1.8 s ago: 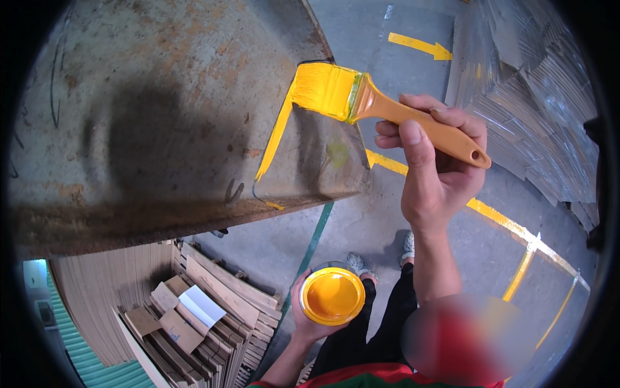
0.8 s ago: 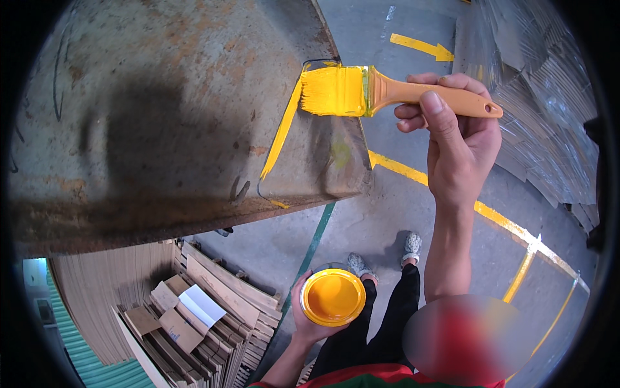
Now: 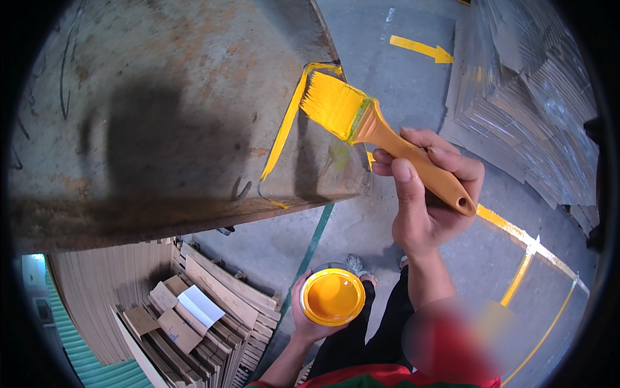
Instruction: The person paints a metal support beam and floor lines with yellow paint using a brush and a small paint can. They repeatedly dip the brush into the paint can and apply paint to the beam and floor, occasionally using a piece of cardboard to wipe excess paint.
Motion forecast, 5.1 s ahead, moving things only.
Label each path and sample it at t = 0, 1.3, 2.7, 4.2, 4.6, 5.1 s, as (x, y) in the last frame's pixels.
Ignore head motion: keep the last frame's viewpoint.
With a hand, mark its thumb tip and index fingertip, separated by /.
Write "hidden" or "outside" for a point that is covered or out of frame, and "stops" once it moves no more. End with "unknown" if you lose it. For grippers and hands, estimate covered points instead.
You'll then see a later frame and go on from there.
paintbrush with orange handle: (380, 131) (389, 112) (380, 103) (379, 114) (387, 165) (386, 178)
left hand: (351, 319)/(303, 276) (352, 320)/(303, 279) (351, 319)/(303, 279) (352, 321)/(303, 280) (360, 321)/(299, 285) (371, 303)/(287, 302)
right hand: (394, 167)/(431, 153) (419, 145)/(447, 130) (411, 128)/(433, 108) (403, 149)/(431, 130) (420, 202)/(445, 180) (431, 168)/(425, 145)

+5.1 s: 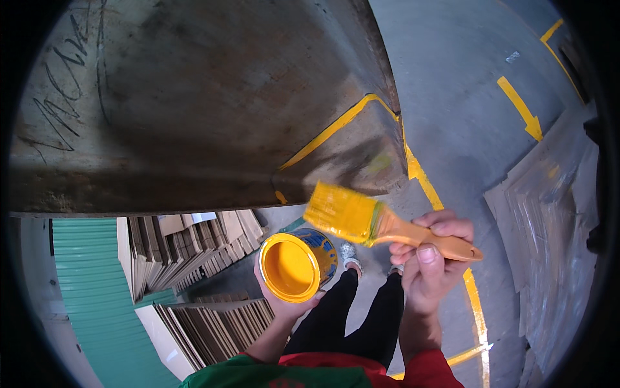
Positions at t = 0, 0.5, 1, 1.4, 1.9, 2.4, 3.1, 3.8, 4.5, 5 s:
paintbrush with orange handle: (387, 226) (356, 224) (340, 227) (325, 227) (341, 222) (349, 216) (334, 223) (343, 218) (352, 211) (339, 222)
small can of yellow paint: (296, 264) (277, 271) (262, 265) (261, 263) (266, 263) stops
left hand: (320, 296)/(263, 251) (303, 298)/(243, 256) (284, 293)/(231, 250) (281, 290)/(229, 245) (286, 292)/(236, 246) (289, 293)/(239, 246) stops
right hand: (424, 247)/(439, 223) (389, 264)/(393, 244) (352, 273)/(367, 262) (335, 272)/(354, 262) (373, 250)/(380, 247) (390, 237)/(395, 231) (356, 263)/(367, 251) (377, 246)/(381, 239) (396, 236)/(397, 229) (359, 267)/(372, 255)

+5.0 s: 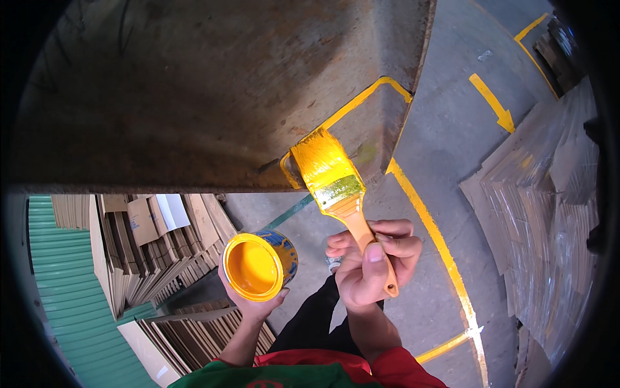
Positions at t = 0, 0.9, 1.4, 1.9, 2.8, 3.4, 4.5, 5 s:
paintbrush with orange handle: (345, 208) (346, 204) (354, 199) (380, 184) (345, 190) (342, 177) (361, 172) (382, 179)
left hand: (285, 291)/(226, 250) (287, 292)/(228, 252) (288, 292)/(229, 251) (286, 293)/(229, 252) (285, 291)/(226, 249) (272, 287)/(219, 245) stops
right hand: (371, 252)/(381, 239) (383, 232)/(388, 228) (396, 218)/(398, 212) (419, 202)/(421, 190) (374, 210)/(376, 202) (371, 199)/(374, 194) (391, 193)/(392, 188) (410, 209)/(413, 202)

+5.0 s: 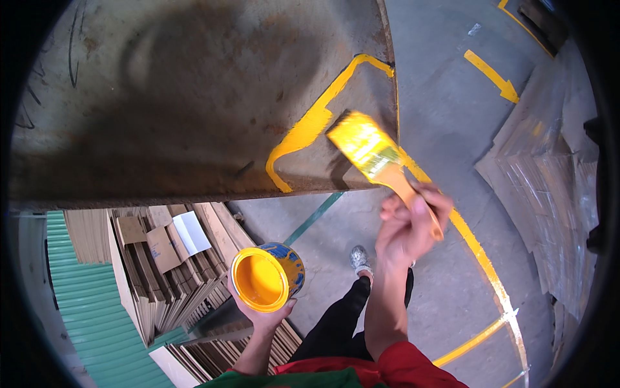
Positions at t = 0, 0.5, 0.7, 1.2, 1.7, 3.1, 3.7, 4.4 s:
paintbrush with orange handle: (386, 171) (389, 163) (391, 156) (365, 169) (380, 168) (340, 200) (394, 158) (358, 181)
right hand: (420, 198)/(423, 190) (408, 220)/(423, 204) (406, 215)/(421, 199) (379, 222)/(396, 207) (397, 226)/(414, 208) (365, 247)/(379, 232) (410, 214)/(424, 199) (375, 233)/(392, 218)

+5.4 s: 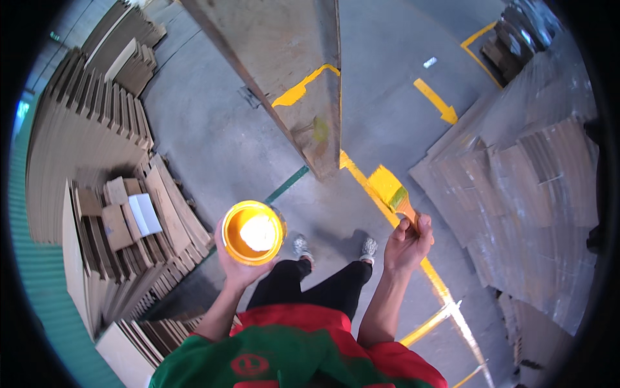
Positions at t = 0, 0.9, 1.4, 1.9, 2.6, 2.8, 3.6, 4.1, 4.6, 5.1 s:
paintbrush with orange handle: (401, 203) (443, 251) (204, 304) (157, 297) (193, 223) (204, 206) (222, 201) (217, 207) (252, 186) (266, 196)
small can of yellow paint: (253, 233) (351, 365) outside outside (137, 266) (153, 241) (181, 224) stops
left hand: (276, 258)/(227, 216) (388, 318)/(323, 314) (231, 372)/(202, 377) (181, 370)/(166, 377) (173, 267)/(155, 265) (185, 246)/(169, 247) (207, 230)/(191, 233) (205, 283)/(207, 284) (175, 184)/(181, 188) (223, 63)/(225, 59)
right hand: (426, 217)/(420, 217) (482, 233)/(465, 243) (212, 300)/(206, 308) (154, 291)/(153, 295) (192, 218)/(189, 219) (203, 201)/(200, 203) (220, 193)/(219, 197) (223, 198)/(223, 201) (267, 190)/(263, 190) (262, 218)/(259, 212)

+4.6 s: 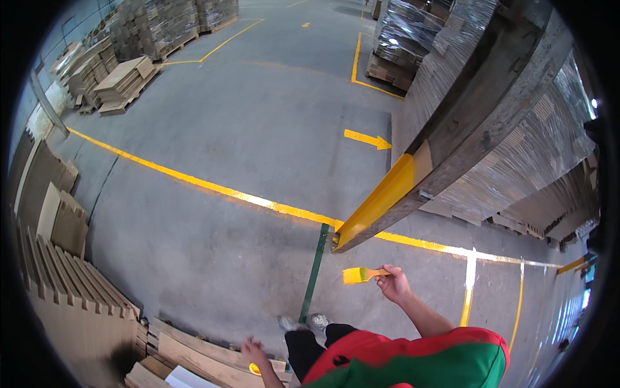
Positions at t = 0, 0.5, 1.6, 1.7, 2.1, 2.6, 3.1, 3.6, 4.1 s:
paintbrush with orange handle: (368, 275) (387, 270) (328, 316) (328, 316) (334, 312) (332, 309) (326, 307) (345, 312) outside
small cardboard piece: (422, 161) (422, 161) (423, 174) (423, 176) (422, 178) (434, 154) (340, 98) (217, 124) (328, 237)
left hand: (247, 338)/(253, 338) (292, 186)/(290, 182) (425, 180)/(434, 182) (424, 182)/(434, 184) (426, 185)/(429, 189) (445, 161)/(447, 158) (335, 92)/(335, 88) (219, 120)/(219, 122) (335, 214)/(340, 219)
right hand: (386, 266)/(381, 268) (401, 282)/(396, 280) (316, 333)/(319, 328) (316, 332)/(318, 327) (322, 329)/(325, 323) (321, 326)/(324, 320) (315, 327)/(317, 319) (338, 332)/(340, 325) outside

